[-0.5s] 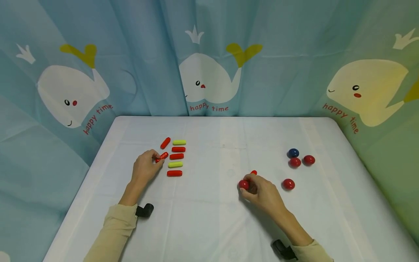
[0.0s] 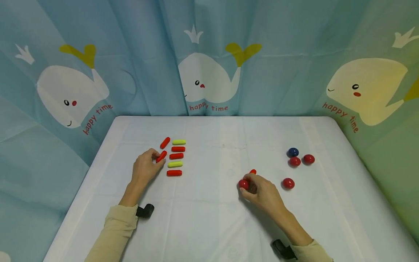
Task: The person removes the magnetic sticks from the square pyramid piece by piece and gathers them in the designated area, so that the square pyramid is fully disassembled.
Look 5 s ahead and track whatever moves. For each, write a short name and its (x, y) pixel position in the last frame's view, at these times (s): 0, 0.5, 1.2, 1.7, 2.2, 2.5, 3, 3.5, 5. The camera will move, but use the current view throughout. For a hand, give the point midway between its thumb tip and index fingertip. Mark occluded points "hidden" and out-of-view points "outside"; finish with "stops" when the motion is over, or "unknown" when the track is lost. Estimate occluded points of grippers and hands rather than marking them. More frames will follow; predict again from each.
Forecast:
red magnetic stick: (251, 175) (243, 173) (229, 181) (228, 182) (228, 186) stops
red magnetic ball: (244, 184) (241, 185) (240, 190) (240, 191) (241, 191) (241, 191) (240, 191) (240, 191) (302, 174)
left hand: (170, 159) (182, 158) (226, 182) (235, 182) (234, 186) stops
right hand: (250, 187) (248, 187) (244, 194) (245, 196) (246, 193) (246, 192) (246, 193) (246, 194) (308, 173)

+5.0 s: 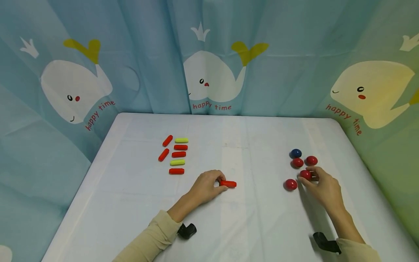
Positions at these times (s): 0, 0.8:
red magnetic stick: (228, 184) (209, 172)
left hand: (234, 186) (215, 176)

